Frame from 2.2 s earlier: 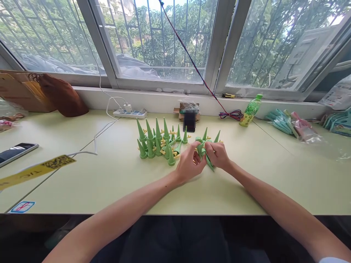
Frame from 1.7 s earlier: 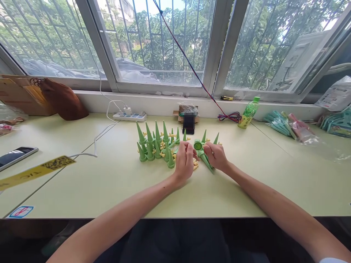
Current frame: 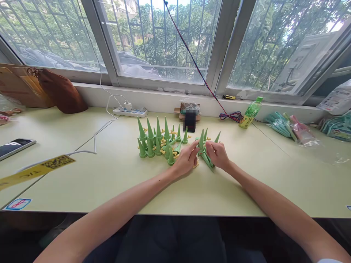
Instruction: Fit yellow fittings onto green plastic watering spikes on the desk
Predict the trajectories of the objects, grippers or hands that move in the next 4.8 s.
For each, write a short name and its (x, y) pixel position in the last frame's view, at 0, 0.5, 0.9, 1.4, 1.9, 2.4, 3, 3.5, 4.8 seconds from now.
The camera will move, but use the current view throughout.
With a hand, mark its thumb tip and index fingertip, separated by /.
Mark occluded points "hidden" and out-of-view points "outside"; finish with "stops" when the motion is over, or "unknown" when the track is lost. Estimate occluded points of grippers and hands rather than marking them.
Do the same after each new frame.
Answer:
green plastic watering spike: (201, 142) (200, 143) (200, 146) (202, 151) (200, 146) (201, 146) (199, 148) (199, 143) (203, 148)
left hand: (200, 149)/(204, 142) (200, 145)/(201, 141) (198, 142)/(200, 152) (203, 147)/(197, 151) (204, 151)/(201, 144) (197, 144)/(198, 150) (197, 143)/(200, 159) (204, 152)/(202, 156) (198, 145)/(197, 145)

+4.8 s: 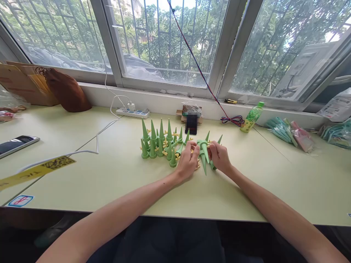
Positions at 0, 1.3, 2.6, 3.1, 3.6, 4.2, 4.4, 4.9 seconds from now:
left hand: (200, 147)/(199, 147) (206, 157)/(201, 151) (202, 150)/(198, 160) (207, 158)/(203, 158) (205, 154)/(206, 148) (203, 150)/(200, 154) (205, 152)/(201, 153) (207, 155)/(201, 150)

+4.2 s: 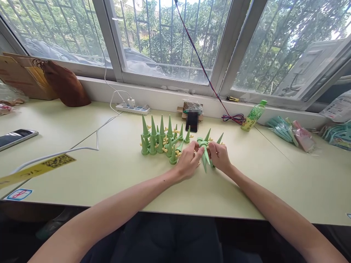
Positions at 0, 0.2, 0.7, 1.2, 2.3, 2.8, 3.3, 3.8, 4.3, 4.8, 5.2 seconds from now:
green plastic watering spike: (206, 152) (207, 153) (206, 152) (205, 147) (201, 149) (203, 142) (202, 142) (202, 147) (202, 147) (202, 147) (199, 145)
left hand: (204, 148)/(200, 152) (205, 150)/(201, 151) (208, 153)/(201, 148) (205, 153)/(202, 145) (199, 143)/(201, 159) (207, 152)/(205, 153) (207, 153)/(207, 147) (208, 154)/(209, 149) (208, 155)/(209, 148) (207, 155)/(208, 149) (207, 153)/(205, 147)
right hand: (210, 144)/(211, 155) (210, 143)/(211, 155) (211, 143)/(213, 155) (211, 143)/(213, 157) (207, 148)/(207, 156) (209, 144)/(212, 156) (207, 146)/(215, 156) (203, 151)/(213, 160) (203, 151)/(213, 160) (203, 150)/(212, 160) (200, 152)/(213, 158)

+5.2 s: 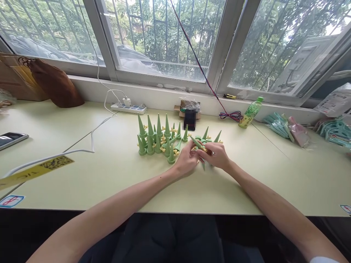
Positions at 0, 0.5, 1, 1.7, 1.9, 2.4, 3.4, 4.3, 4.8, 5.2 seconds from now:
green plastic watering spike: (197, 144) (195, 139) (189, 136) (192, 139) (193, 139) (193, 138) (194, 142) (194, 142) (197, 144) (198, 147)
yellow valve fitting: (208, 151) (206, 140) (196, 137) hidden hidden hidden (202, 146) stops
left hand: (205, 152)/(204, 146) (201, 144)/(199, 142) (195, 138)/(195, 136) (198, 142)/(197, 141) (198, 142)/(198, 141) (198, 142)/(197, 139) (200, 145)/(194, 139) (200, 145)/(193, 136) (199, 146)/(201, 140) (205, 151)/(203, 143)
right hand: (198, 150)/(211, 156) (212, 137)/(218, 147) (196, 154)/(198, 156) (196, 156)/(196, 157) (196, 154)/(196, 158) (202, 145)/(200, 150) (207, 140)/(208, 140) (202, 143)/(204, 144) stops

